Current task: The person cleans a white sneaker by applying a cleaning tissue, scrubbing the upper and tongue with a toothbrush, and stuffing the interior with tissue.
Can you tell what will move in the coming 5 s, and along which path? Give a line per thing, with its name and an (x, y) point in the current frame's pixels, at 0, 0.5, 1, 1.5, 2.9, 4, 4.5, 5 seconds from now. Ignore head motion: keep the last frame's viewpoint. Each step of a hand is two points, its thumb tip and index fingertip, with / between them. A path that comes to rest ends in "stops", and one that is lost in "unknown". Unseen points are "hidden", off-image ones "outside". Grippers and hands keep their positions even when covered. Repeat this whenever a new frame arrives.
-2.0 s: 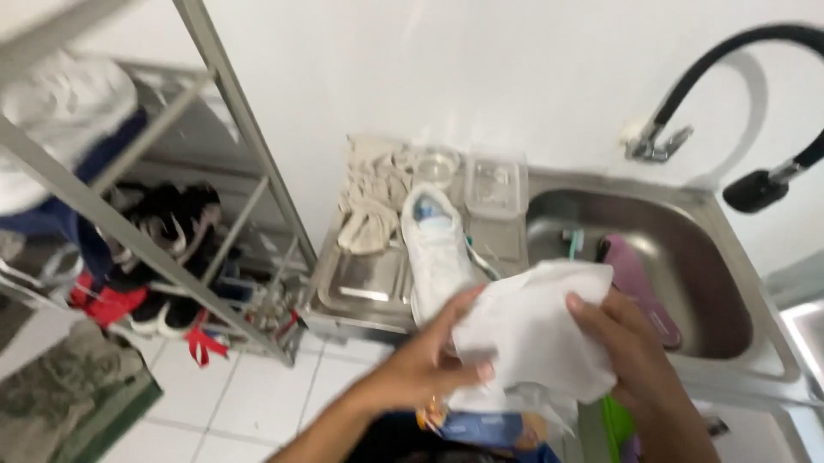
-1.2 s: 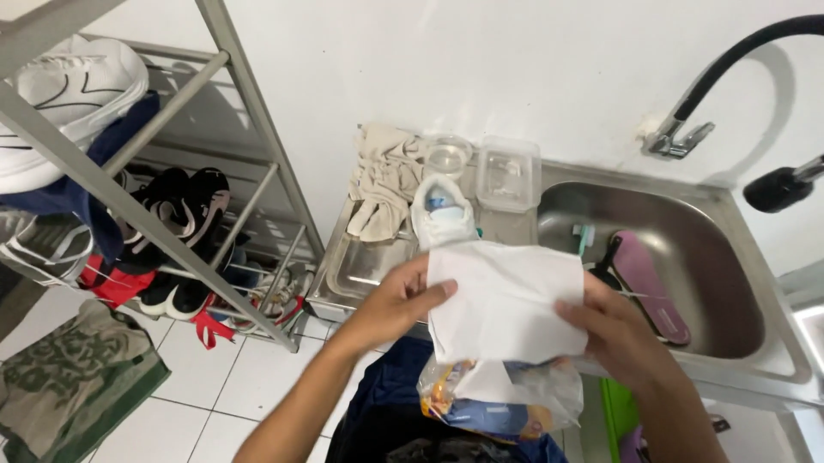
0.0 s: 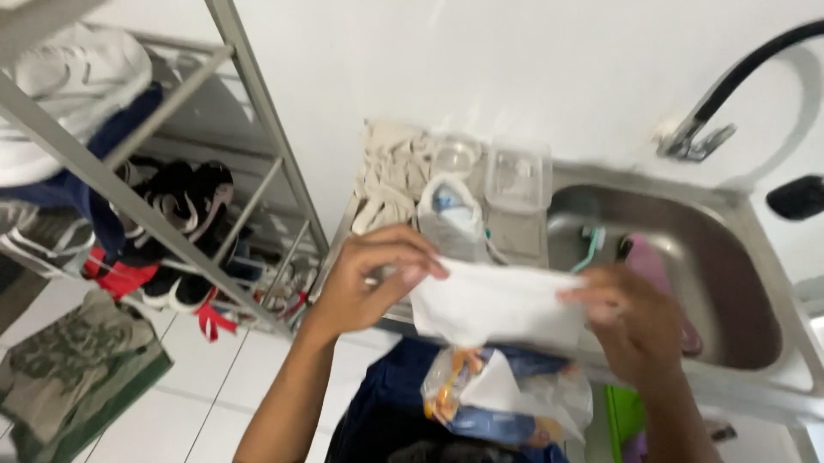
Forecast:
white tissue sheet: (498, 306) (502, 260) (476, 250) (432, 266) (488, 280) (474, 248) (460, 251) (467, 245)
left hand: (425, 267)/(442, 273) (429, 239)/(444, 220) (404, 201)/(417, 211) (396, 207)/(410, 217) (428, 238)/(436, 221) (416, 255)/(434, 227) (402, 256)/(418, 225) (406, 252)/(425, 218)
right hand: (596, 299)/(570, 300) (551, 250)/(554, 225) (544, 232)/(553, 202) (539, 250)/(529, 248) (545, 247)/(547, 249) (530, 240)/(546, 213) (517, 265)/(508, 236) (519, 259)/(513, 226)

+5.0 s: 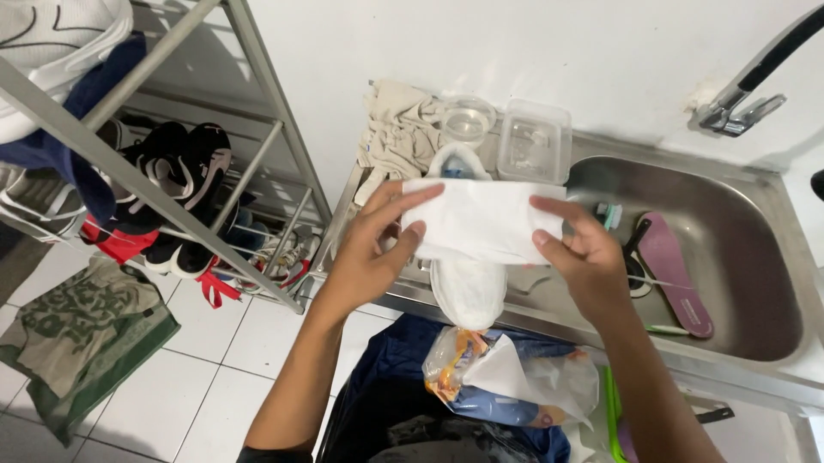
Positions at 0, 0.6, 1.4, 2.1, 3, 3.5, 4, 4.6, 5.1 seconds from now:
white and green toothbrush: (551, 293) (551, 293) (551, 293) (551, 293) (551, 293) (507, 220) (545, 222) (491, 117) (499, 252)
white tissue sheet: (483, 221) (475, 229) (463, 235) (462, 229) (458, 235) stops
left hand: (416, 227)/(438, 190) (412, 239)/(433, 205) (417, 238)/(429, 210) (436, 261)/(435, 222) (420, 224)/(411, 203) (411, 224)/(414, 205) (429, 261)/(426, 215) (430, 261)/(438, 242) (428, 260)/(431, 241)
right hand: (537, 237)/(533, 201) (533, 246)/(530, 214) (517, 245)/(510, 213) (509, 240)/(510, 212) (517, 236)/(500, 213) (523, 233)/(520, 211) (593, 269)/(589, 271) (548, 159)/(533, 134) (544, 251)/(538, 250)

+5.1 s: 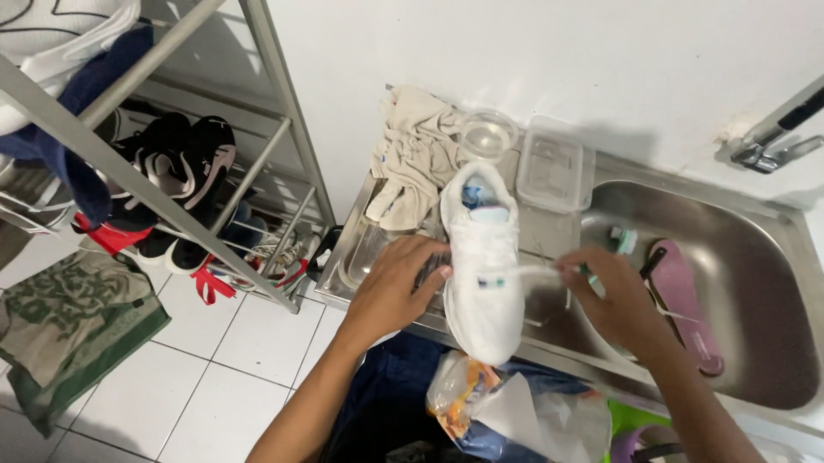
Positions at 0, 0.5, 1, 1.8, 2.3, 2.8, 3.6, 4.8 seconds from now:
white sneaker: (483, 264) (483, 264) (483, 264) (483, 264) (483, 264) (501, 312) (524, 301) (518, 304)
white and green toothbrush: (528, 271) (529, 264) (511, 258) (548, 189) (505, 145) (585, 205) (583, 302) (576, 305)
left hand: (449, 273)/(451, 252) (448, 272)/(450, 252) (439, 267)/(453, 252) (423, 220)/(450, 165) (460, 229)/(475, 176) (465, 246)/(485, 202) (484, 245)/(484, 227) (462, 261)/(487, 192)
right hand: (565, 269)/(558, 266) (561, 260)/(553, 258) (547, 254)/(549, 252) (613, 208)/(613, 208) (537, 137)/(541, 146) (632, 215)/(624, 219) (636, 293)/(627, 288) (616, 299)/(601, 296)

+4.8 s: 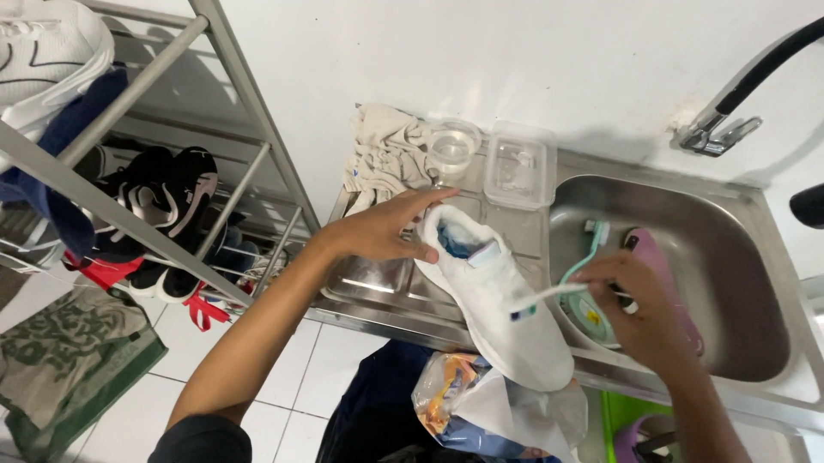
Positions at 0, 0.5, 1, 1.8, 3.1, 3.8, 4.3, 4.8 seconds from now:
white sneaker: (496, 296) (497, 289) (442, 275) (418, 255) (420, 254) (425, 265) (444, 274) (453, 327)
white and green toothbrush: (554, 293) (566, 266) (518, 240) (503, 173) (464, 258) (536, 221) (508, 254) (529, 294)
left hand: (439, 259)/(459, 191) (428, 285)/(421, 231) (458, 389)/(380, 267) (430, 339)/(354, 261) (434, 344)/(360, 264) (449, 356)/(377, 272) (474, 382)/(398, 275) (466, 456)/(469, 417)
right hand: (590, 284)/(575, 281) (579, 298)/(561, 302) (542, 270)/(526, 281) (535, 205)/(529, 201) (503, 271)/(493, 272) (568, 252)/(565, 253) (524, 273)/(524, 265) (507, 450)/(494, 391)

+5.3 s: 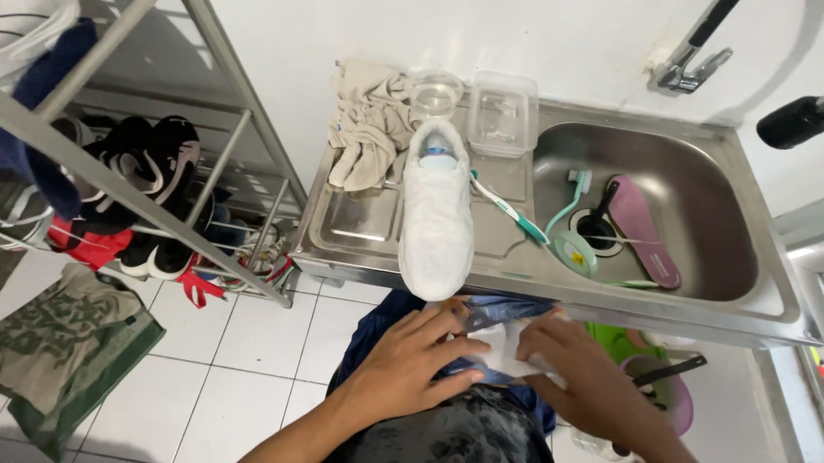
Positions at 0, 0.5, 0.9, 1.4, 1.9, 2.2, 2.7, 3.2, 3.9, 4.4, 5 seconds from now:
white tissue sheet: (505, 350) (575, 315) (507, 282) (509, 260) (494, 262) (496, 269) (497, 299) (467, 216) (458, 202) (448, 200) (444, 186)
left hand: (481, 374)/(488, 346) (510, 296)/(522, 312) (469, 262)/(460, 268) (433, 240)/(427, 224) (441, 292)/(444, 258) (437, 290)/(435, 277) (429, 289)/(436, 269) (399, 182)/(402, 191) (397, 169)/(399, 174) (412, 172)/(396, 164) (406, 182)/(406, 165)
right hand: (529, 378)/(521, 369) (603, 246)/(587, 221) (581, 293)/(549, 280) (577, 270)/(573, 247) (542, 302)/(539, 281) (547, 300)/(545, 290) (556, 253)/(550, 249) (525, 195)/(532, 191) (526, 171)/(541, 167) (497, 176)/(504, 168) (490, 186)/(489, 172)

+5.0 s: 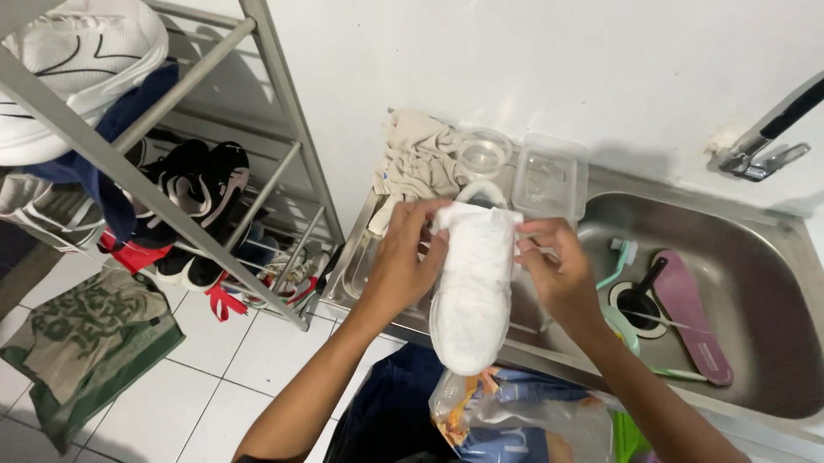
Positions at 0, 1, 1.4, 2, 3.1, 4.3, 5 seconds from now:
white sneaker: (472, 286) (472, 286) (472, 286) (473, 293) (482, 295) (475, 316) (464, 294)
white and green toothbrush: (537, 298) (537, 298) (537, 298) (537, 298) (537, 298) (558, 190) (524, 193)
white tissue sheet: (479, 240) (479, 264) (478, 255) (476, 260) (480, 256) (480, 281) (479, 269)
left hand: (443, 236)/(445, 219) (471, 235)/(475, 236) (462, 232)/(457, 203) (451, 233)/(446, 215) (433, 248)/(443, 229) (435, 286)/(448, 274) (440, 281)/(446, 260)
right hand: (525, 247)/(525, 233) (492, 242)/(493, 246) (513, 238)/(516, 210) (499, 263)/(510, 233) (576, 291)/(543, 250) (607, 209)/(606, 219) (570, 218)/(573, 219)

